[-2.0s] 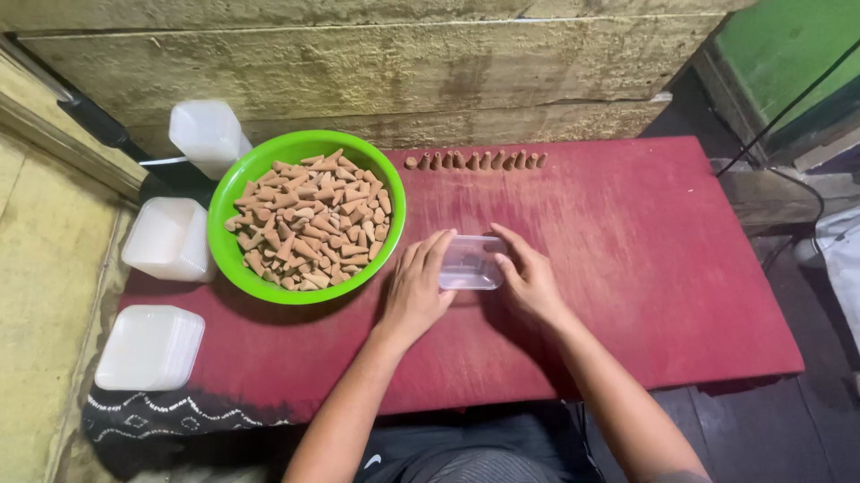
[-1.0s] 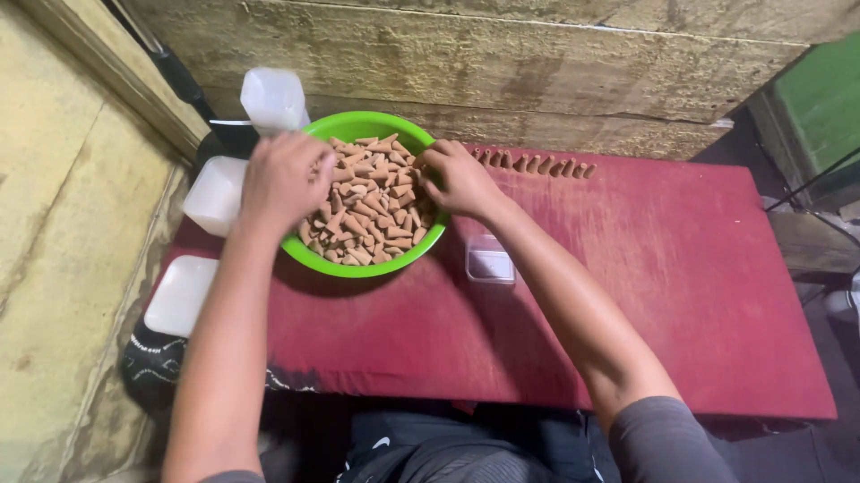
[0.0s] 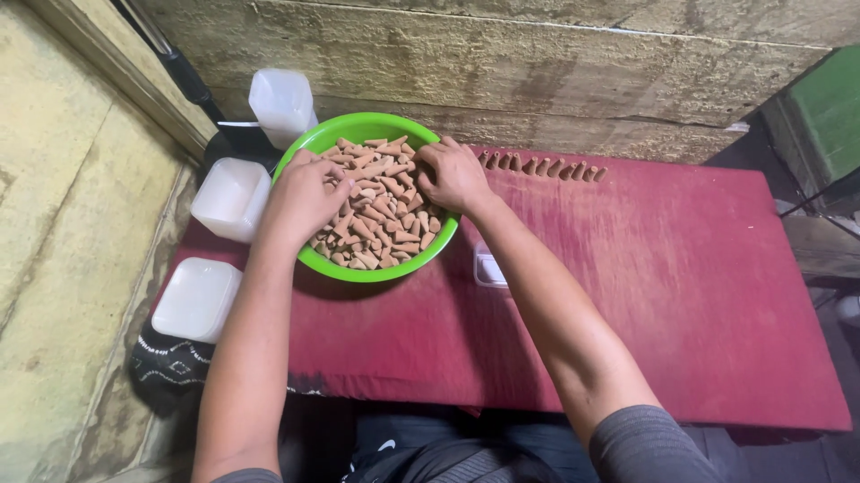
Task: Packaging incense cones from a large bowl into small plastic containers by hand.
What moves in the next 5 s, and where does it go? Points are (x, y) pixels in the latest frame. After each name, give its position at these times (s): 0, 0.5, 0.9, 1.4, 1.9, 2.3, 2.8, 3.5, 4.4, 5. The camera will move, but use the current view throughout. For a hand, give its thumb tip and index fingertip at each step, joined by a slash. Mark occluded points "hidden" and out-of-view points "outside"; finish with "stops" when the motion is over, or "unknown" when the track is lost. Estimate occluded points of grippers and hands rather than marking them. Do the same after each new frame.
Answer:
brown incense cone: hidden (346, 167) (372, 182) (496, 245) hidden hidden hidden (515, 246) (512, 246) (515, 254)
brown incense cone: hidden (421, 160) (473, 178) (506, 246) (499, 254) hidden hidden hidden (527, 257) (521, 262)
left hand: (349, 183)/(341, 181) (353, 178)/(348, 169) (360, 187)/(361, 177) (497, 249)/(497, 245) (490, 252)/(486, 253) (501, 257)/(501, 254) (517, 249)/(519, 246) stops
right hand: (420, 175)/(420, 165) (424, 167)/(423, 154) (484, 178)/(482, 165) (518, 249)/(517, 239) (510, 264)/(510, 256) (525, 264)/(524, 259) (539, 260)/(543, 252) (539, 267)/(537, 258) (538, 261)/(539, 253) (544, 276)/(546, 270)

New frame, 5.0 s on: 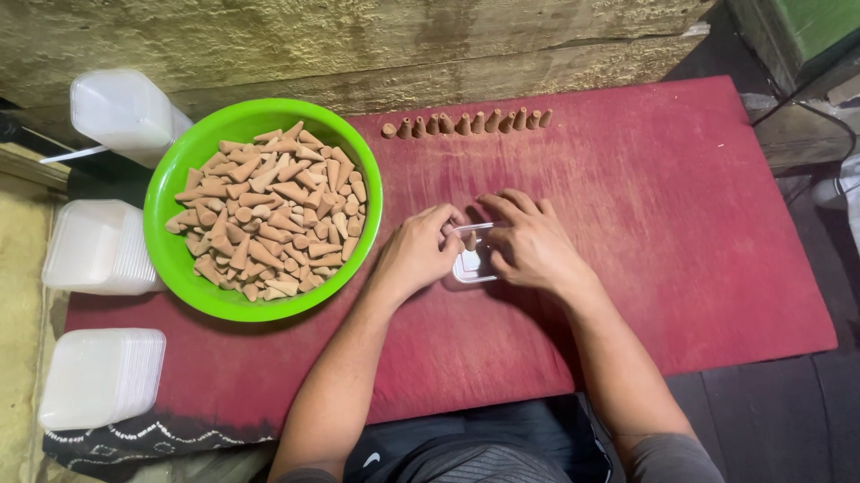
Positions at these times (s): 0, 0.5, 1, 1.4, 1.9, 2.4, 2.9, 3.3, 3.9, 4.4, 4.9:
brown incense cone: hidden hidden hidden hidden hidden hidden (388, 218) (483, 239) stops
brown incense cone: hidden hidden hidden hidden (349, 178) (460, 201) (515, 198) (517, 228) (505, 239) (498, 236) (499, 236)
left hand: (454, 239)/(462, 227) (450, 221)/(457, 216) (409, 290)/(415, 279) (324, 311)/(332, 307) (270, 254)/(277, 240) (286, 198)/(280, 188) (383, 220)/(394, 208) (485, 235)/(489, 229) (485, 243)/(482, 244) stops
right hand: (494, 255)/(495, 247) (498, 243)/(500, 237) (495, 222)/(492, 225) (329, 200)/(339, 187) (362, 181)/(362, 168) (472, 205)/(468, 187) (520, 195)/(518, 182) (523, 220)/(523, 203) (514, 253)/(510, 241) (507, 247)/(503, 243) (509, 247)/(504, 242)

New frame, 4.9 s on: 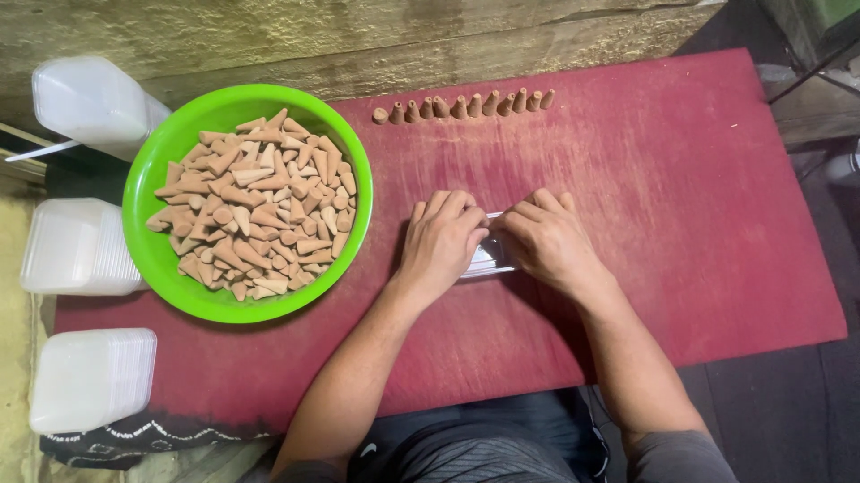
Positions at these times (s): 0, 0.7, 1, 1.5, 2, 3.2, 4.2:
left hand: (484, 234)/(478, 229) (483, 235)/(476, 229) (483, 233)/(479, 227) (477, 227)/(479, 220) (463, 220)/(477, 214) (375, 305)/(371, 299) (269, 201)/(277, 186)
right hand: (507, 237)/(501, 231) (501, 233)/(497, 229) (506, 230)/(498, 225) (516, 241)/(519, 235) (507, 247)/(514, 240) (454, 230)/(441, 222) (420, 198)/(425, 186)

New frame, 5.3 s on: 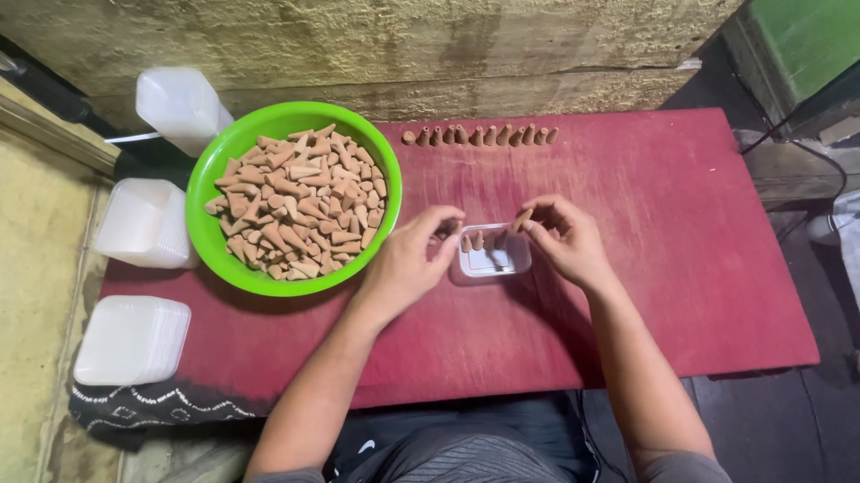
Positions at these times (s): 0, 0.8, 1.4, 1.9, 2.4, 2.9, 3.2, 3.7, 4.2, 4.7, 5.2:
brown incense cone: (453, 227) (480, 242) hidden hidden (464, 245) (463, 250) hidden hidden hidden (470, 254) (470, 254)
brown incense cone: (520, 220) (492, 245) hidden hidden (480, 255) (479, 256) hidden hidden hidden (481, 253) (481, 253)
left hand: (455, 245)/(462, 223) (474, 260)/(474, 255) (470, 259)/(469, 256) (468, 254)/(467, 252) (468, 251)/(464, 245) (470, 257)/(467, 249) (467, 256)/(461, 251) (468, 256)/(462, 250) (467, 255)/(462, 247) (436, 267)/(431, 277) (286, 278)/(307, 280)
right hand: (523, 224)/(522, 204) (499, 265)/(497, 253) (488, 264)/(487, 255) (485, 266)/(485, 257) (488, 263)/(490, 257) (492, 262)/(491, 255) (492, 264)/(489, 254) (492, 261)/(490, 254) (489, 262)/(490, 253) (492, 242)/(503, 248) (417, 216)/(415, 209)

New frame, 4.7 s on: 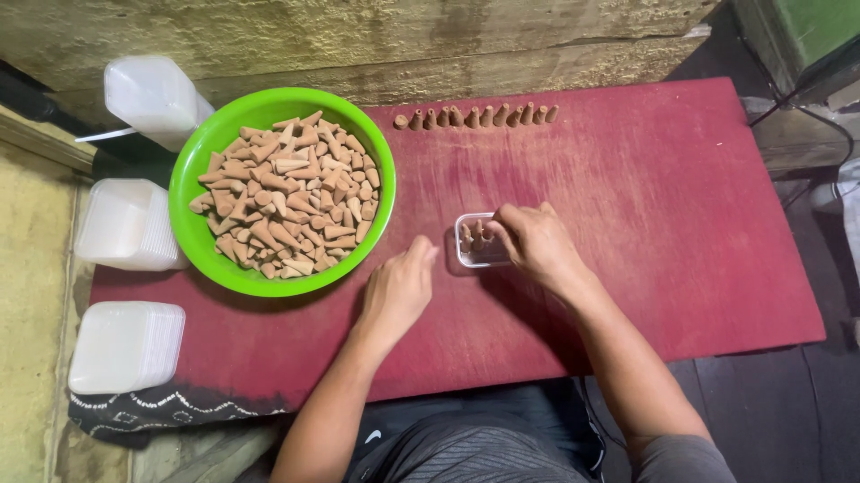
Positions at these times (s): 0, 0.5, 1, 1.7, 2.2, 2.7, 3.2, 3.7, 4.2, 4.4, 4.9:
brown incense cone: hidden hidden hidden hidden (262, 192) (420, 224) (493, 234) (494, 231) (491, 231) hidden hidden
brown incense cone: hidden hidden hidden (326, 143) (396, 177) (512, 197) (509, 226) (507, 233) (504, 238) hidden hidden
left hand: (434, 257)/(429, 267) (278, 276)/(300, 276) (228, 270)/(217, 218) (292, 190)/(281, 177) (266, 195)/(262, 164) (422, 228)/(425, 198) (498, 237)/(494, 224) (495, 239)/(492, 232) stops
right hand: (491, 228)/(503, 233) (412, 204)/(409, 197) (321, 157)/(329, 149) (320, 145)/(326, 134) (391, 165)/(390, 155) (516, 201)/(515, 172) (515, 227)/(515, 221) (520, 248)/(519, 233) (515, 249)/(517, 238) stops

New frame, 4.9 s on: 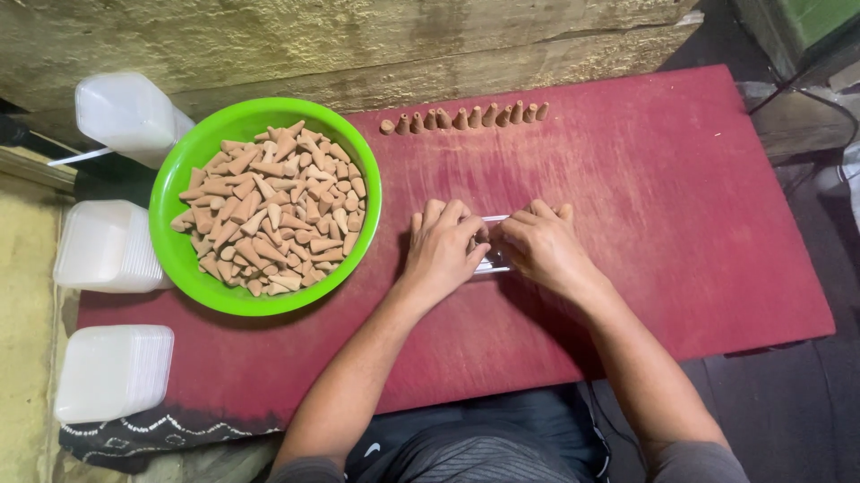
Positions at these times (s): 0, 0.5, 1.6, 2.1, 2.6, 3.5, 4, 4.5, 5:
left hand: (482, 250)/(479, 242) (483, 248)/(478, 242) (482, 247)/(478, 240) (442, 249)/(435, 255) (248, 270)/(239, 250) (246, 266)/(227, 239) (247, 269)/(229, 243) (243, 219)/(208, 194) (304, 277)/(271, 209)
right hand: (508, 256)/(509, 245) (505, 252)/(508, 243) (503, 252)/(507, 242) (518, 225)/(530, 233) (385, 231)/(372, 218) (318, 213)/(311, 197) (330, 240)/(314, 221) (293, 155)/(278, 145) (293, 231)/(294, 210)

